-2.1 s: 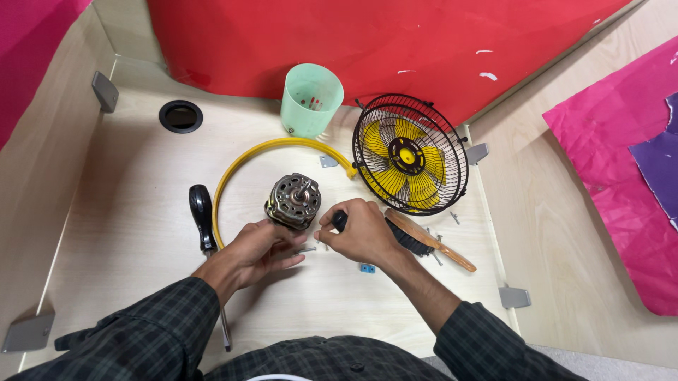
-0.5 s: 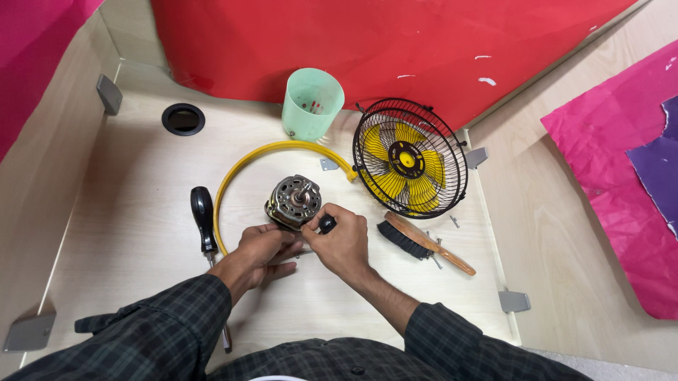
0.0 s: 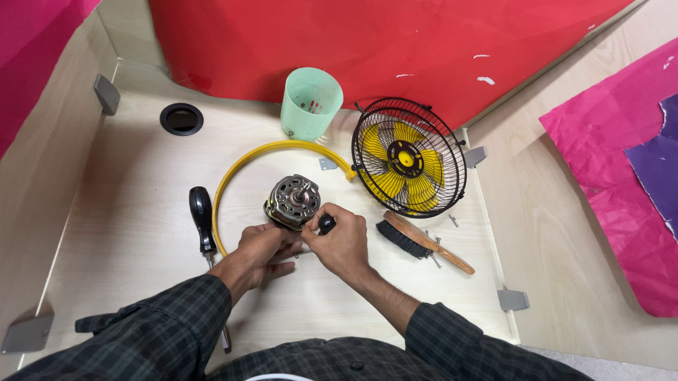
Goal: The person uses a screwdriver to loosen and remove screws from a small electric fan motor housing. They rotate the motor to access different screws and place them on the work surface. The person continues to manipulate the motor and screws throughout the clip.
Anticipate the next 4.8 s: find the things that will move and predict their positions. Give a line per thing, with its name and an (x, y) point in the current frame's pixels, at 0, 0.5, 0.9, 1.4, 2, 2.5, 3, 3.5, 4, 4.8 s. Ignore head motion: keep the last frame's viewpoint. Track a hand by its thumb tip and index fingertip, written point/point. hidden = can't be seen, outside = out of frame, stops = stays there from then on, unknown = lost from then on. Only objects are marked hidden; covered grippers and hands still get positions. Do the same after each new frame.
black-handled screwdriver: (326, 224) (348, 204) (337, 208) (334, 207) (343, 200) (343, 195) (342, 193) (334, 200) (323, 192) (336, 190)
left hand: (296, 238)/(295, 236) (306, 229)/(265, 219) stops
right hand: (306, 225)/(316, 230) (318, 191)/(335, 198) (325, 194)/(337, 187) (330, 193)/(341, 183) (345, 181)/(361, 169) (352, 170)/(368, 157) (354, 168)/(367, 156) (329, 178)/(346, 167) (318, 193)/(333, 160) (343, 184)/(359, 148)

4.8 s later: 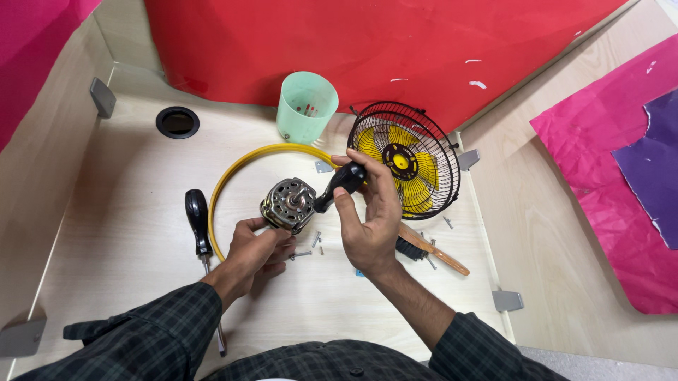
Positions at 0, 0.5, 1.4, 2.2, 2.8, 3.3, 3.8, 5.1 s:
black-handled screwdriver: (328, 196) (329, 196) (324, 196) (326, 200) (323, 194) (324, 191) (329, 187) (347, 249)
left hand: (286, 235)/(262, 225) (288, 233)/(262, 225) (287, 233)/(263, 227) (287, 233)/(262, 226) (289, 232)/(264, 227) (293, 235)/(268, 227) (284, 231)/(265, 220) (285, 227)/(292, 226)
right hand: (336, 189)/(352, 153) (335, 187)/(351, 154) (329, 192)/(335, 159) (313, 183)/(342, 188) (308, 186)/(341, 194) (310, 194)/(326, 181) (340, 181)/(359, 155) (291, 233)/(292, 226)

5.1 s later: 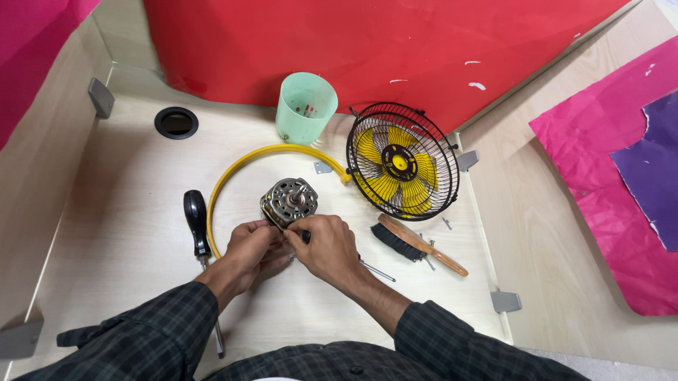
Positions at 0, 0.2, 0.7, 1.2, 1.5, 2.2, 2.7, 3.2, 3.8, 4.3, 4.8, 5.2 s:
small metal fan motor: (289, 203) (289, 202) (288, 202) (289, 201) (286, 197) (293, 189) (291, 192) (288, 195) (289, 191) (291, 192) stops
black-handled screwdriver: (344, 252) (345, 251) (315, 230) (323, 229) (345, 259) (344, 260) (342, 260) (337, 264) (334, 263) (331, 264) (347, 240) (347, 224)
left hand: (282, 230)/(289, 230) (281, 234)/(287, 231) (285, 211)/(264, 214) (297, 208)/(264, 215) (301, 201)/(263, 200) (306, 194)/(287, 183) (300, 201)/(272, 193) (287, 206)/(272, 213) (287, 209)/(277, 219) (288, 211)/(283, 218) (286, 213)/(278, 216) (281, 210)/(273, 212)
right hand: (288, 236)/(290, 229) (290, 234)/(291, 229) (292, 236)/(297, 230) (298, 228)/(298, 227) (298, 222)/(298, 228) (310, 201)/(306, 209) (308, 203)/(303, 210) (301, 206)/(300, 214) (301, 204)/(299, 211) (304, 205)/(303, 216) (365, 199)/(370, 203) (368, 206)/(367, 194)

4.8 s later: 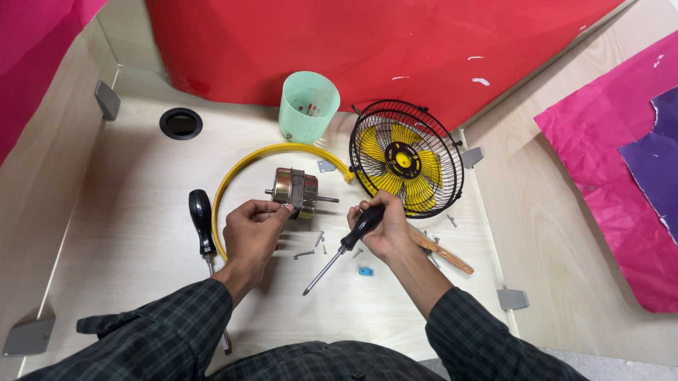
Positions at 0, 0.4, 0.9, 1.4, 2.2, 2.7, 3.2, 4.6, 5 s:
black-handled screwdriver: (352, 238) (351, 221) (367, 220) (376, 218) (376, 219) (375, 216) (375, 214) stops
right hand: (370, 196)/(374, 200) (372, 204)/(371, 192) (399, 214)/(399, 215) (408, 213)/(410, 215) (410, 211)/(411, 214) (408, 208)/(411, 212) (405, 204)/(414, 214) (400, 203)/(413, 209) (396, 205)/(415, 210)

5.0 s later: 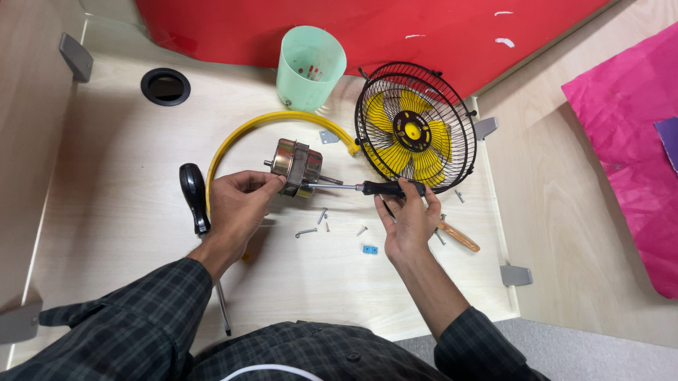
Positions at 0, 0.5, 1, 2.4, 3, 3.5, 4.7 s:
small metal fan motor: (297, 167) (295, 166) (293, 165) (286, 161) (284, 160) (291, 164) (287, 158)
black-handled screwdriver: (373, 188) (372, 185) (370, 187) (361, 184) (359, 185) (369, 187) (364, 184)
left hand: (280, 182)/(277, 185) (279, 182)/(277, 186) (276, 182)/(274, 184) (269, 176)/(268, 178) (267, 174)/(266, 173) (278, 180)/(280, 180) (270, 175)/(268, 174)
right hand: (400, 183)/(420, 188) (399, 176)/(420, 178) (402, 178)/(414, 181) (393, 176)/(391, 180) (387, 176)/(404, 181) (398, 178)/(413, 182) (392, 176)/(407, 178)

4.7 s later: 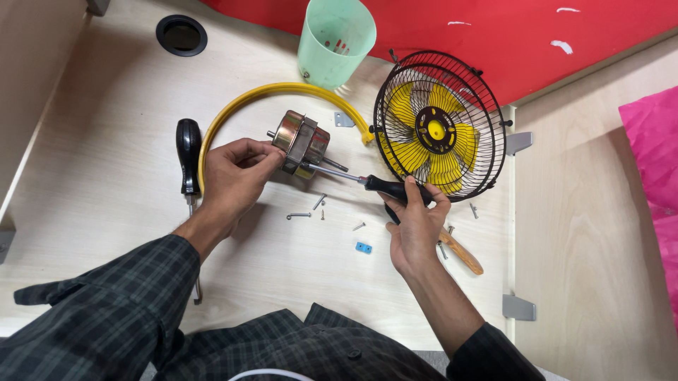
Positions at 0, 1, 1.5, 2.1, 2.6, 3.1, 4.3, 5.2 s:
black-handled screwdriver: (376, 184) (378, 186) (379, 187) (380, 188) (383, 184) (381, 181) (396, 212) (387, 201)
right hand: (408, 182)/(424, 187) (413, 186)/(431, 195) (413, 185)/(433, 194) (407, 187)/(435, 200) (417, 187)/(444, 192) (423, 179)/(440, 185) (433, 157)/(432, 164) (415, 144)/(412, 150)

